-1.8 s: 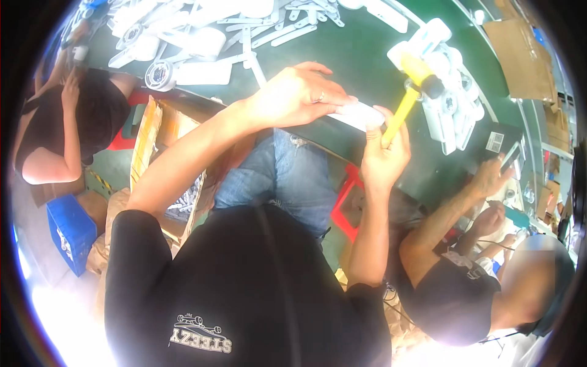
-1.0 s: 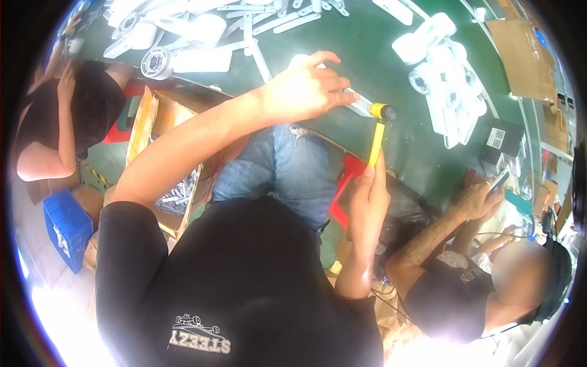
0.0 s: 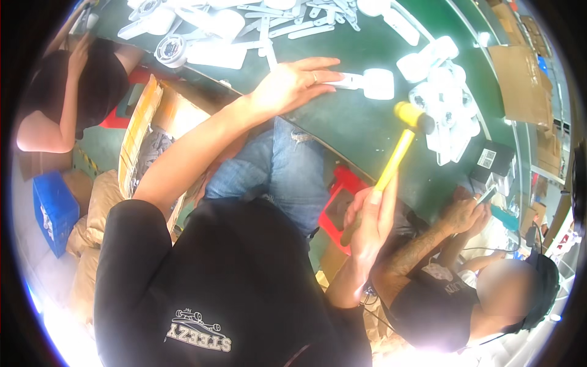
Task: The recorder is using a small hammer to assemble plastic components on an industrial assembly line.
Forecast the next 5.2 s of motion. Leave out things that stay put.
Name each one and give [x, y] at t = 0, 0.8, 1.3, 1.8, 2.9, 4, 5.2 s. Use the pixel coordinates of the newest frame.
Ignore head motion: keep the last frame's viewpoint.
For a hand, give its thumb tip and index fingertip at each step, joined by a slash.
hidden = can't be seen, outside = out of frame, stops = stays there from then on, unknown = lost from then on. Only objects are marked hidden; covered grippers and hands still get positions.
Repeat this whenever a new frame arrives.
yellow mallet: [398, 154] [369, 121] [370, 116] [335, 112] [391, 124] [403, 140] [405, 141]
white plastic fan housing: [391, 17] [391, 17] [391, 17] [391, 17] [391, 17] [326, 97] [327, 100]
left hand: [327, 96]/[338, 82] [325, 94]/[334, 81] [326, 94]/[336, 79] [321, 93]/[319, 37] outside/[125, 1] [322, 78]/[319, 72] [268, 29]/[264, 30]
right hand: [372, 185]/[387, 163] [359, 161]/[377, 138] [354, 159]/[373, 135] [337, 158]/[352, 129] [380, 142]/[387, 126] [376, 146]/[381, 132] [378, 146]/[384, 133]

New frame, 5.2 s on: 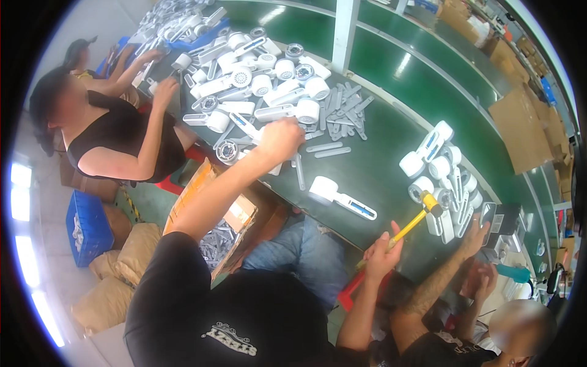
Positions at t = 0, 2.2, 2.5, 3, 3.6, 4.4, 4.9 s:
yellow mallet: [409, 227] [413, 227] [418, 228] [413, 229] [420, 225] [385, 198] [383, 202]
gray plastic cover strip: hidden [381, 220] [386, 221] [384, 223] [385, 221] [360, 206] [365, 210]
gray plastic cover strip: hidden [344, 160] [318, 105] hidden hidden hidden hidden
left hand: [300, 138]/[297, 139] [333, 160]/[339, 155] [312, 111]/[315, 104] [163, 77]/[164, 83] [335, 203]/[342, 182] [343, 205]/[345, 199] [347, 207]/[357, 204]
right hand: [385, 233]/[391, 222] [390, 230]/[390, 226] [396, 231]/[395, 228] [394, 232]/[393, 230] [398, 228]/[395, 223] [368, 209]/[369, 206] [362, 220]/[371, 211]

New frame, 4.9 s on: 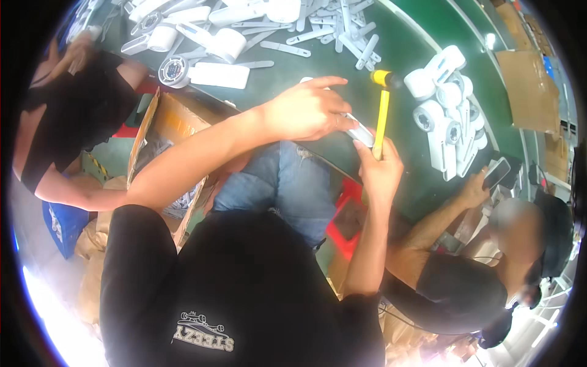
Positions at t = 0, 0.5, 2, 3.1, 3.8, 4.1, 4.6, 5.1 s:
yellow mallet: [381, 124] [390, 176] [413, 173] [403, 140] [406, 139] [404, 140] [400, 144] [429, 109]
white plastic fan housing: [341, 117] [340, 116] [365, 109] [281, 96] hidden hidden hidden hidden
white plastic fan housing: [203, 74] [203, 74] [203, 74] [203, 74] [203, 74] [206, 71] [257, 91] [326, 108]
gray plastic cover strip: [360, 132] [358, 133] [344, 107] [251, 105] hidden hidden hidden hidden
gray plastic cover strip: [256, 64] [256, 64] [256, 64] [256, 64] [256, 64] [256, 64] [256, 64] [397, 102]
left hand: [338, 129]/[352, 125] [340, 126]/[353, 122] [327, 114]/[341, 104] [238, 126]/[239, 115] [147, 24]/[140, 19] [203, 85]/[199, 51] [235, 101]/[249, 107] [299, 122]/[317, 113]
right hand: [355, 144]/[365, 133] [378, 203]/[384, 183] [378, 206]/[402, 180] [390, 164]/[399, 146] [389, 158]/[398, 142] [390, 157]/[399, 138] [375, 156]/[391, 138] [401, 106]/[399, 101]

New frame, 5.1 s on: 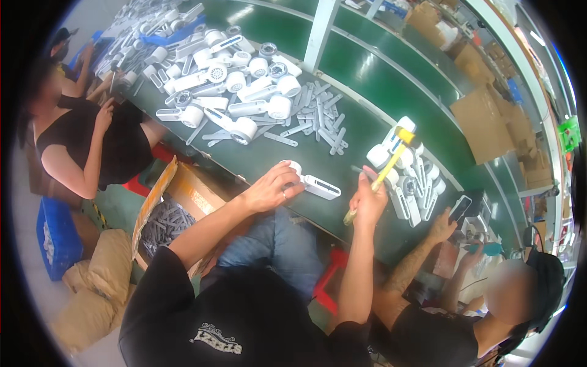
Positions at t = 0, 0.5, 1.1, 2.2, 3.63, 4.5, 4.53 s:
yellow mallet: [385, 171] [388, 202] [392, 220] [376, 198] [386, 207] [384, 203] [384, 203]
gray plastic cover strip: [360, 171] [351, 207] [312, 146] hidden hidden hidden hidden
gray plastic cover strip: [196, 132] [196, 132] [196, 132] [196, 132] [196, 132] [161, 112] [160, 112]
left hand: [290, 193]/[303, 185] [332, 191]/[333, 184] [302, 155]/[311, 141] [235, 132]/[233, 125] [135, 69]/[136, 70] [172, 126]/[172, 123] [166, 121]/[167, 118]
right hand: [363, 173]/[363, 170] [369, 207]/[374, 198] [373, 221]/[376, 214] [354, 206]/[357, 198] [364, 210]/[366, 204] [366, 206]/[367, 200] [366, 206]/[368, 200]

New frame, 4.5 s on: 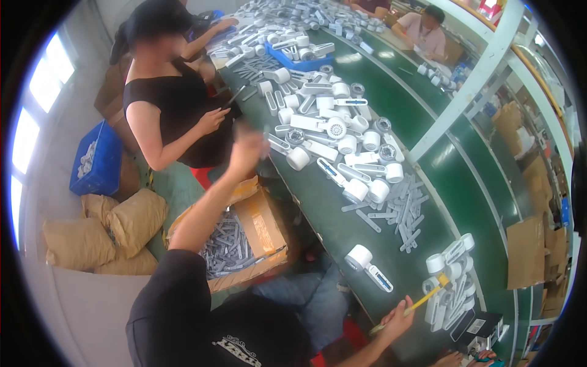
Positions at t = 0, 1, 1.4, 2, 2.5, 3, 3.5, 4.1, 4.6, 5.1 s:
yellow mallet: [419, 303] [417, 299] [417, 301] [416, 302] [418, 303] [402, 301] [403, 276] [400, 275] [403, 282] [397, 306]
gray plastic cover strip: hidden hidden hidden hidden hidden [376, 293] [376, 274] [378, 278] stops
left hand: [265, 145]/[266, 142] [364, 270]/[376, 254] [363, 222]/[369, 218] [364, 208]/[361, 210] [372, 217]/[373, 213] [370, 283]/[384, 272] [365, 269]/[384, 253] [368, 272]/[371, 269] [369, 274]/[377, 274] [368, 272]/[380, 277]
right hand: [404, 300]/[407, 295] [401, 299]/[402, 294] [401, 300]/[402, 295] [400, 300]/[401, 294] [401, 302]/[402, 296] [384, 303]/[384, 301] [383, 283]/[383, 279] [384, 282]/[386, 279] [385, 283]/[383, 277] [385, 321]/[393, 310]

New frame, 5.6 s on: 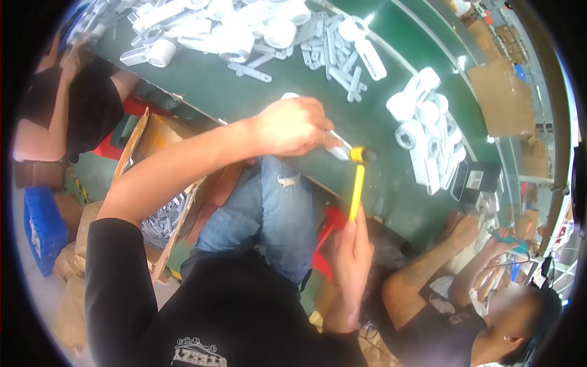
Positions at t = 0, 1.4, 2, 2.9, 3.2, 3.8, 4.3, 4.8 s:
yellow mallet: [357, 190] [325, 160] [386, 146] [402, 175] [399, 175] [361, 141] [382, 163] [379, 161]
white plastic fan housing: [323, 133] [329, 125] [181, 77] hidden hidden hidden hidden hidden
white plastic fan housing: [363, 48] [363, 48] [363, 48] [362, 49] [384, 52] [311, 137] [306, 136] [311, 138]
gray plastic cover strip: [338, 147] [302, 124] [155, 99] hidden hidden hidden hidden hidden
gray plastic cover strip: hidden hidden hidden hidden hidden [348, 85] [344, 90] [341, 152]
left hand: [324, 143]/[338, 142] [294, 134]/[298, 90] [155, 117]/[145, 103] [353, 63]/[383, 59] [379, 65]/[409, 53] [310, 144]/[320, 122] [349, 84]/[341, 78] [323, 149]/[336, 130]
right hand: [350, 224]/[359, 202] [325, 205]/[335, 178] [377, 168]/[383, 151] [378, 175]/[380, 167] [373, 174]/[375, 168] [339, 160]/[344, 150] [356, 168]/[358, 159] [352, 169]/[353, 165]

